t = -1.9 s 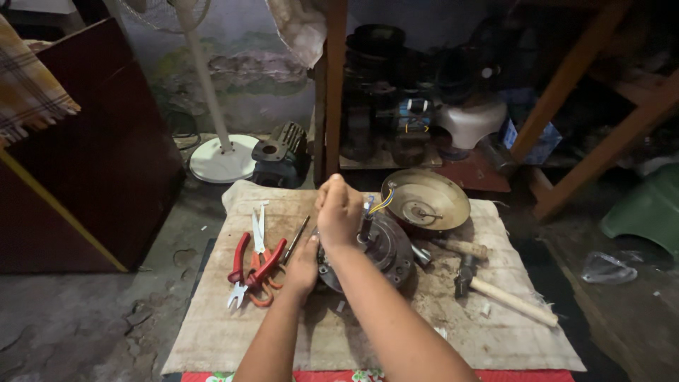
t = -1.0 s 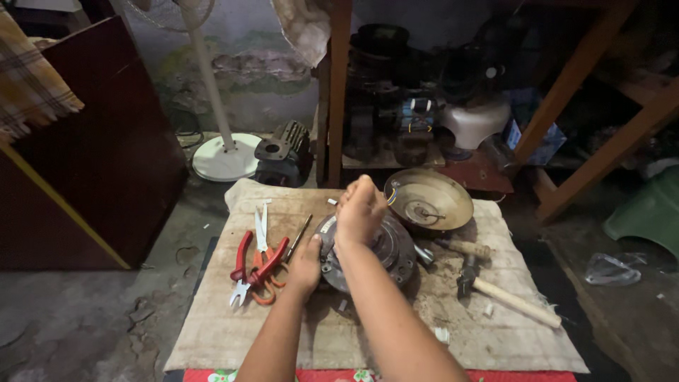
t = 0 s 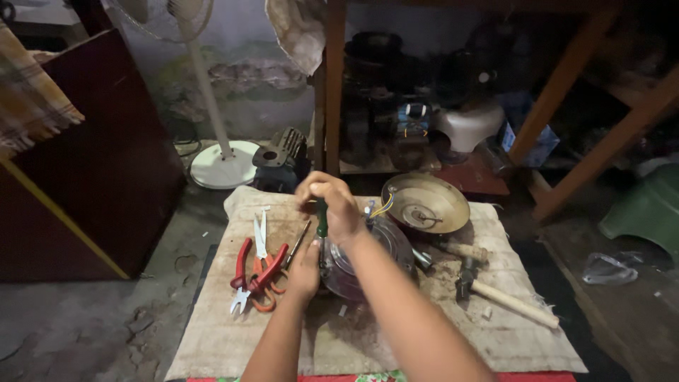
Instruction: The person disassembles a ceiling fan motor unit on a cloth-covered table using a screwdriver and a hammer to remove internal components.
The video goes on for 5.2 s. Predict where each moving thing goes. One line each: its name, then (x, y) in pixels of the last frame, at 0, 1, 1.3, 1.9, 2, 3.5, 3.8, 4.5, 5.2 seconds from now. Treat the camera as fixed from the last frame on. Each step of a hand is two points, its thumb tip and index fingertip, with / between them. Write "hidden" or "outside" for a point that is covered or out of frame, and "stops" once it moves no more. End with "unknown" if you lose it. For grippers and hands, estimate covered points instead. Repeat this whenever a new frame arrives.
dark round ceiling fan motor: (371, 259) (365, 255) (362, 254) (363, 258) (365, 255) (397, 284) (378, 269) (343, 243) (333, 239)
green-handled screwdriver: (321, 223) (440, 236) (472, 239) (465, 272) (471, 270) (518, 261) (514, 264) (494, 261) (493, 266)
left hand: (314, 243)/(318, 242) (312, 241)/(318, 243) (314, 241)/(316, 243) (312, 241)/(311, 246) (317, 240)/(306, 246) (388, 239)/(369, 240) (371, 232)/(368, 243) (329, 222)/(338, 231) (318, 190)/(294, 199)
right hand: (317, 181)/(313, 198) (344, 202)/(341, 228) (504, 211)/(512, 207) (461, 245)/(476, 249) (461, 248)/(473, 252) (464, 249)/(476, 252) (464, 248)/(476, 250) stops

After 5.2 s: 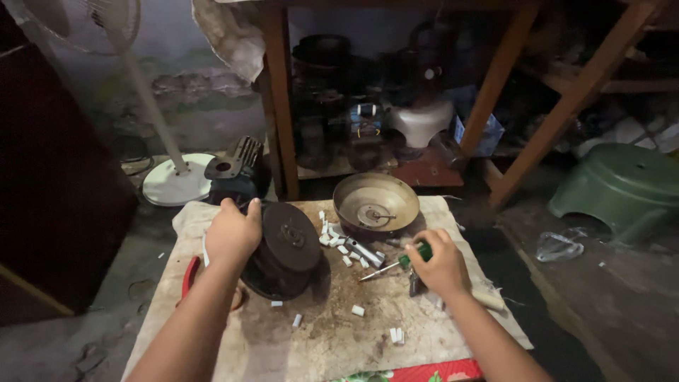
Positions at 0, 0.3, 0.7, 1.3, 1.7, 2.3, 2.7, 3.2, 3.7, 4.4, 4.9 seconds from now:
wooden-handled hammer: (463, 293) (463, 293) (447, 285) (373, 207) (370, 210) (381, 244) (370, 215) (325, 238) (311, 261) (321, 258) (304, 271)
left hand: (258, 200)/(235, 212) (276, 206)/(242, 215) (275, 210)/(242, 208) (272, 207)/(237, 218) (268, 204)/(234, 218) (269, 204)/(235, 217) (267, 203)/(233, 216) stops
right hand: (412, 247)/(419, 241) (426, 261)/(432, 246) (455, 286)/(464, 281) (388, 218)/(365, 227) (380, 230)/(363, 243) (374, 254)/(363, 270) (383, 226)/(365, 235) (346, 236)/(339, 253) (336, 262)/(326, 278) (352, 268)/(346, 283) (332, 280)/(327, 296)

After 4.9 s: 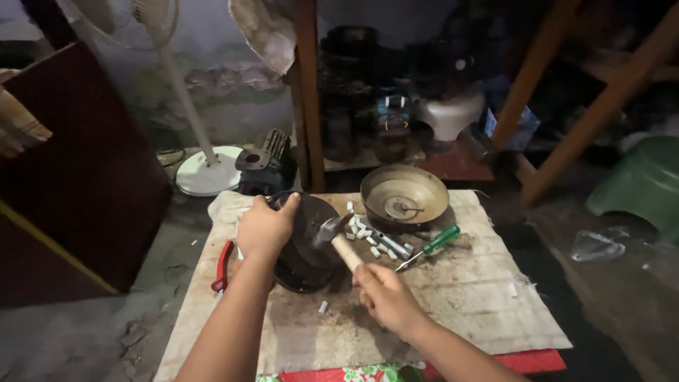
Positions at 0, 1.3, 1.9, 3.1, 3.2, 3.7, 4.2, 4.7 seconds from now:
wooden-handled hammer: (347, 253) (345, 220) (375, 269) (349, 226) (371, 222) (394, 233) (390, 253) (430, 278)
left hand: (297, 196)/(266, 207) (296, 198)/(265, 211) (299, 201)/(268, 210) (296, 198)/(263, 210) (297, 199)/(265, 211) (296, 198)/(263, 212) (296, 200)/(263, 212) (308, 219)/(262, 212)
right hand: (362, 269)/(357, 284) (354, 231)/(348, 249) (387, 283)/(384, 299) (364, 234)/(356, 252) (387, 229)/(372, 245) (406, 247)/(393, 263) (394, 264)/(391, 278) (437, 271)/(434, 253)

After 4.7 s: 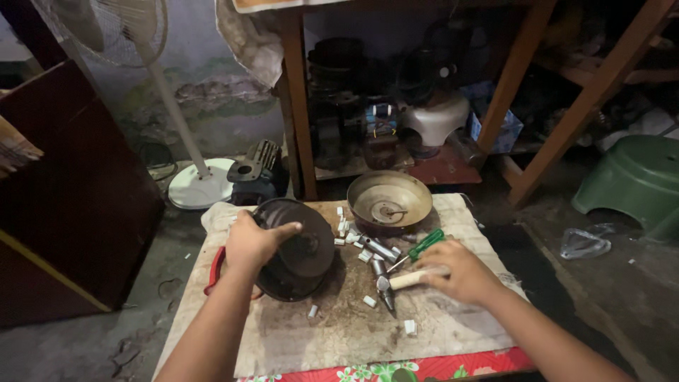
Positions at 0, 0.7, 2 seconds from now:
dark round ceiling fan motor: (293, 248) (359, 261) (312, 265)
green-handled screwdriver: (415, 251) (448, 217) (377, 211)
left hand: (298, 226)/(253, 221) (379, 278)/(356, 228) (317, 223)/(314, 224)
right hand: (424, 274)/(421, 256) (433, 226)/(432, 232) (359, 234)/(367, 225)

